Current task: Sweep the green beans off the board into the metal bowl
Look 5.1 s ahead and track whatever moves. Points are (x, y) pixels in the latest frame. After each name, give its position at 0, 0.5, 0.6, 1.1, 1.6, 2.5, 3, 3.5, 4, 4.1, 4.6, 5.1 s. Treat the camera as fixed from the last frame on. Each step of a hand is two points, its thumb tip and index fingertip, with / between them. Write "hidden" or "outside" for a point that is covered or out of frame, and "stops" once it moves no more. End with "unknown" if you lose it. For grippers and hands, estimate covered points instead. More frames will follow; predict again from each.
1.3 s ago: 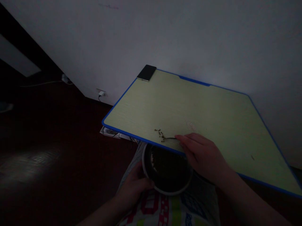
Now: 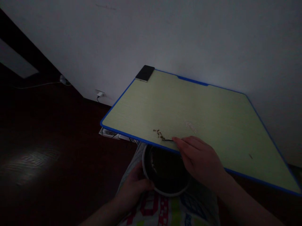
clear plastic scraper: (170, 143) (174, 139) (174, 138) (173, 136) (174, 140) (172, 137) (174, 128) (188, 126) (170, 138) (170, 139) (171, 143) (169, 146)
right hand: (184, 145)/(171, 141) (186, 141)/(176, 135) (186, 140)/(176, 134) (184, 138)/(174, 133) (187, 139)/(176, 136) (183, 138)/(175, 133) (180, 131)/(174, 123) (193, 129)/(187, 122) (183, 137)/(170, 133) (184, 138)/(170, 135) (185, 142)/(171, 139) (182, 144)/(167, 142)

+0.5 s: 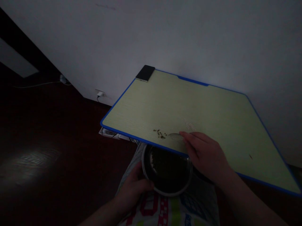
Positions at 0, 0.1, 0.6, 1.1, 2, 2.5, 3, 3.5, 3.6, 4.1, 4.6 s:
clear plastic scraper: (175, 137) (175, 136) (174, 135) (175, 139) (173, 136) (175, 127) (189, 125) (170, 137) (171, 138) (172, 142) (170, 144)
right hand: (187, 140)/(177, 134) (187, 139)/(177, 133) (185, 137)/(175, 132) (188, 138)/(177, 135) (184, 137)/(176, 132) (181, 130)/(175, 122) (194, 128)/(188, 121) (184, 135)/(171, 132) (185, 137)/(171, 134) (186, 141)/(171, 138) (183, 143)/(168, 140)

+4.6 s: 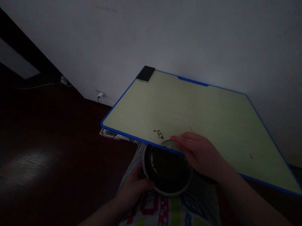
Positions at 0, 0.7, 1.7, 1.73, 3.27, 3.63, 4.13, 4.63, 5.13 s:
clear plastic scraper: (169, 144) (169, 141) (175, 134) (175, 134) (173, 141) (171, 145) (172, 140) (170, 144) (170, 142)
right hand: (182, 143)/(167, 140) (184, 143)/(170, 138) (187, 136)/(176, 130) (187, 136)/(176, 130) (187, 139)/(173, 137) (186, 144)/(173, 139) (186, 141)/(172, 136) (186, 143)/(172, 140) (184, 142)/(171, 137)

